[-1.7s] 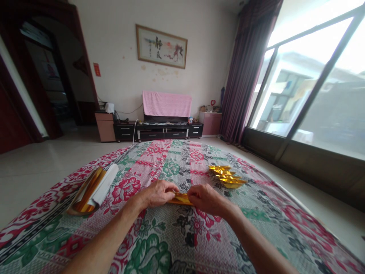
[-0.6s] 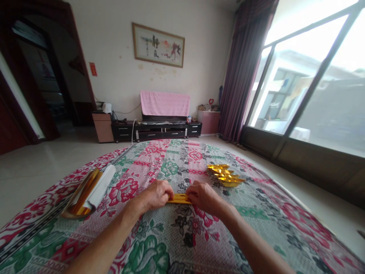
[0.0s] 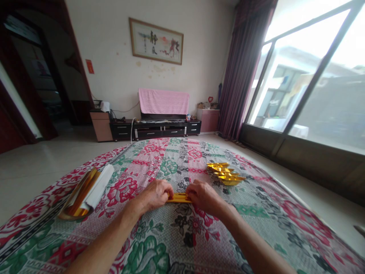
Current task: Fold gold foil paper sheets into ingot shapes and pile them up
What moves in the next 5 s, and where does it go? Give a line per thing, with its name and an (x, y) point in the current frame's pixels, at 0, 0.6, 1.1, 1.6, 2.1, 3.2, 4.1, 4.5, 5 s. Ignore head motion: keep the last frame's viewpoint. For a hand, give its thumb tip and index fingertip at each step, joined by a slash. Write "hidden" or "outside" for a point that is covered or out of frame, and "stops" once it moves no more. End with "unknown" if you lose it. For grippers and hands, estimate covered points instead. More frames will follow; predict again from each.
left hand: (164, 196)/(172, 199) (165, 196)/(172, 199) (165, 195)/(172, 198) (163, 196)/(170, 192) (165, 196)/(170, 197) stops
right hand: (191, 193)/(189, 198) (191, 193)/(189, 197) (191, 193)/(187, 197) (190, 193)/(187, 198) (193, 193)/(191, 194) (198, 193)/(192, 194) stops

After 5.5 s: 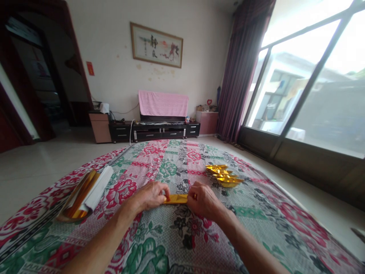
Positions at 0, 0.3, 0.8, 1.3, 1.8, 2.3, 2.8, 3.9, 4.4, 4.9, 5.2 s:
gold foil paper sheet: (178, 199) (176, 200) (174, 199) (172, 200) (171, 200) (170, 200) (171, 199) (173, 198) (174, 199) (179, 200) (180, 199)
left hand: (163, 199)/(168, 199) (163, 198)/(167, 198) (162, 199)/(166, 198) (159, 196)/(165, 197) (158, 195)/(165, 197) (159, 194)/(164, 196) (160, 194)/(163, 194) stops
right hand: (192, 196)/(191, 202) (186, 198)/(190, 201) (182, 197)/(179, 201) (184, 202)/(173, 201) (177, 198)/(174, 202) (173, 200)/(174, 200) (168, 200)/(175, 198) (174, 200)/(179, 199) (181, 201)/(185, 199) (194, 202)/(194, 196) (200, 202)/(195, 193)

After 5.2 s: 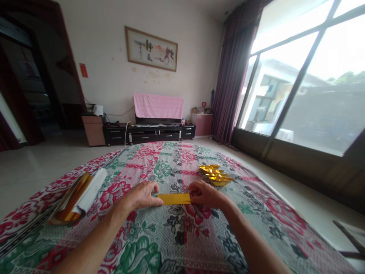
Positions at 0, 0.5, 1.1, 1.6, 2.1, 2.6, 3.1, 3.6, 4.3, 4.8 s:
gold foil paper sheet: (174, 199) (174, 199) (175, 198) (168, 180) (167, 187) (169, 190) (166, 186) (166, 191) (170, 191) (173, 191)
left hand: (160, 203)/(156, 193) (161, 203)/(156, 194) (162, 199)/(157, 194) (157, 172)/(160, 181) (162, 185)/(162, 172) (164, 192)/(168, 178) (161, 187)/(161, 177) (160, 190)/(164, 180) (162, 198)/(163, 201) (163, 193)/(158, 199)
right hand: (193, 200)/(189, 192) (187, 196)/(185, 195) (190, 192)/(184, 193) (183, 183)/(179, 183) (182, 191)/(178, 191) (184, 189)/(178, 186) (176, 198)/(171, 193) (174, 200)/(171, 202) (180, 199)/(180, 202) (185, 192)/(186, 198)

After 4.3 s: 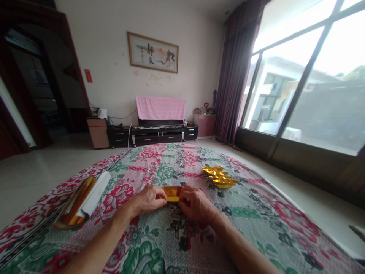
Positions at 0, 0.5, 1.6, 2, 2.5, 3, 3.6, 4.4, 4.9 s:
left hand: (164, 202)/(165, 204) (166, 197)/(161, 202) (163, 197)/(157, 202) stops
right hand: (183, 203)/(183, 206) (188, 195)/(189, 201) (191, 197)/(191, 200) (191, 196)/(191, 200) (190, 195)/(190, 199) (190, 196)/(190, 199) (191, 197)/(193, 201) (189, 195)/(194, 197) (189, 197)/(193, 196)

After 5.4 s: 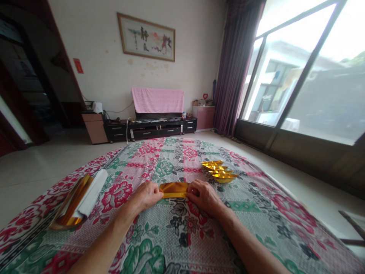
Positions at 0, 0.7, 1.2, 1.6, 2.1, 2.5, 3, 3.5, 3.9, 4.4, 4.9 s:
right hand: (189, 194)/(190, 195) (191, 191)/(191, 195) (191, 191)/(189, 194) (191, 190)/(190, 194) (190, 190)/(186, 194) (190, 190)/(186, 195) (180, 191)/(186, 194) (188, 192)/(187, 194) (193, 191)/(187, 194) (183, 189)/(175, 192) (174, 193)/(176, 193)

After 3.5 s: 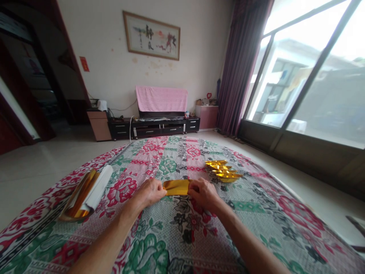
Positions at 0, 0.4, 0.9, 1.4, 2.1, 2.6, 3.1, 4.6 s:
left hand: (165, 190)/(159, 196) (164, 191)/(159, 196) (164, 191)/(160, 196) (163, 191)/(159, 196) (164, 191)/(161, 193) (159, 191)/(159, 193) (169, 190)/(172, 191) (163, 194)/(162, 186)
right hand: (192, 190)/(191, 192) (197, 189)/(190, 192) (186, 187)/(179, 189) (177, 191)/(179, 191) (176, 190)/(178, 192) (176, 191)/(178, 192) (178, 189)/(177, 191) (185, 187)/(185, 175)

